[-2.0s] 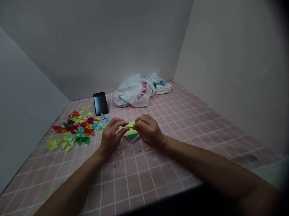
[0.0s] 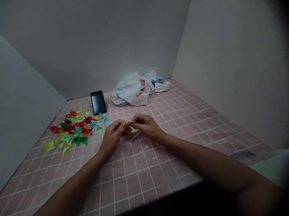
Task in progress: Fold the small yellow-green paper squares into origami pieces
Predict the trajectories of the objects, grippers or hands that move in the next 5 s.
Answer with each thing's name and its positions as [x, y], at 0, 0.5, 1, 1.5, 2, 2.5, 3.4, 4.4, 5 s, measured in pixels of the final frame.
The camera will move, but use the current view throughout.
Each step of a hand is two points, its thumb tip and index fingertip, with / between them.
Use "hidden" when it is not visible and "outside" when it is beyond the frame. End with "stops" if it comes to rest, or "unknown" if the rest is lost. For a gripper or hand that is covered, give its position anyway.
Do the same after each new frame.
left hand: [128, 123]/[129, 126] [129, 125]/[128, 124] [130, 127]/[127, 126] [130, 126]/[127, 126] [133, 127]/[128, 127] [131, 127]/[127, 125] [129, 125]/[127, 123] stops

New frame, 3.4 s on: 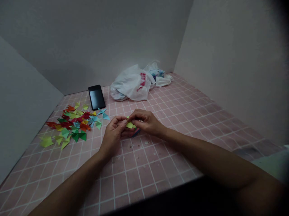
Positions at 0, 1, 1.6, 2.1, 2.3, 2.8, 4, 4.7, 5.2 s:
left hand: [129, 120]/[126, 119] [128, 121]/[125, 119] [128, 121]/[125, 119] [128, 122]/[126, 120] [129, 122]/[127, 121] [131, 123]/[127, 119] [127, 120]/[127, 123] stops

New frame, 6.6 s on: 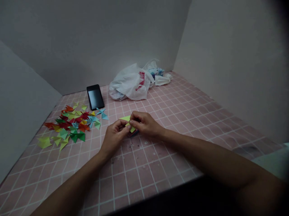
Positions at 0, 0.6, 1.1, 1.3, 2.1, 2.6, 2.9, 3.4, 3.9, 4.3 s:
left hand: [133, 125]/[132, 127] [131, 123]/[127, 125] [129, 123]/[126, 126] [128, 122]/[124, 124] [130, 124]/[127, 122] stops

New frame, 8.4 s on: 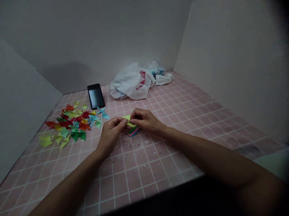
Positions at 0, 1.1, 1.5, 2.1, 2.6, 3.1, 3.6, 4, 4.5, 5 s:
left hand: [129, 119]/[129, 122] [129, 120]/[128, 121] [129, 121]/[128, 122] [130, 121]/[128, 122] [128, 119]/[126, 121] [128, 119]/[127, 117] [129, 121]/[127, 118] [130, 122]/[127, 119] [127, 121]/[123, 120] [127, 119]/[125, 117]
right hand: [129, 122]/[133, 122] [130, 121]/[132, 121] [131, 121]/[132, 121] [131, 121]/[133, 122] [132, 114]/[133, 120] [131, 117]/[133, 119] [131, 118]/[133, 120] [131, 118]/[133, 121] [126, 126]/[128, 123] [128, 120]/[130, 119]

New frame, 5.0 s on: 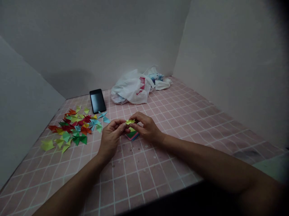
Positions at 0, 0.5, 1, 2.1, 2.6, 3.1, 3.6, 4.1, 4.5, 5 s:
yellow-green origami paper: [130, 122] [128, 123] [126, 124] [128, 123] [126, 122] [127, 126] [127, 123] [130, 125] [134, 126] [135, 129]
left hand: [127, 123]/[126, 122] [129, 125]/[126, 124] [128, 125]/[127, 124] [131, 128]/[131, 130] [128, 124]/[127, 129] [126, 124]/[125, 134] [134, 128]/[131, 134] [135, 129]/[132, 133] [140, 126]/[135, 133] [140, 130]/[134, 137]
right hand: [129, 124]/[130, 124] [130, 124]/[129, 121] [129, 124]/[131, 127] [130, 126]/[134, 126] [126, 129]/[131, 129] [127, 132]/[133, 134] [129, 124]/[133, 127] [130, 121]/[136, 127] [131, 119]/[137, 124] [131, 116]/[136, 128]

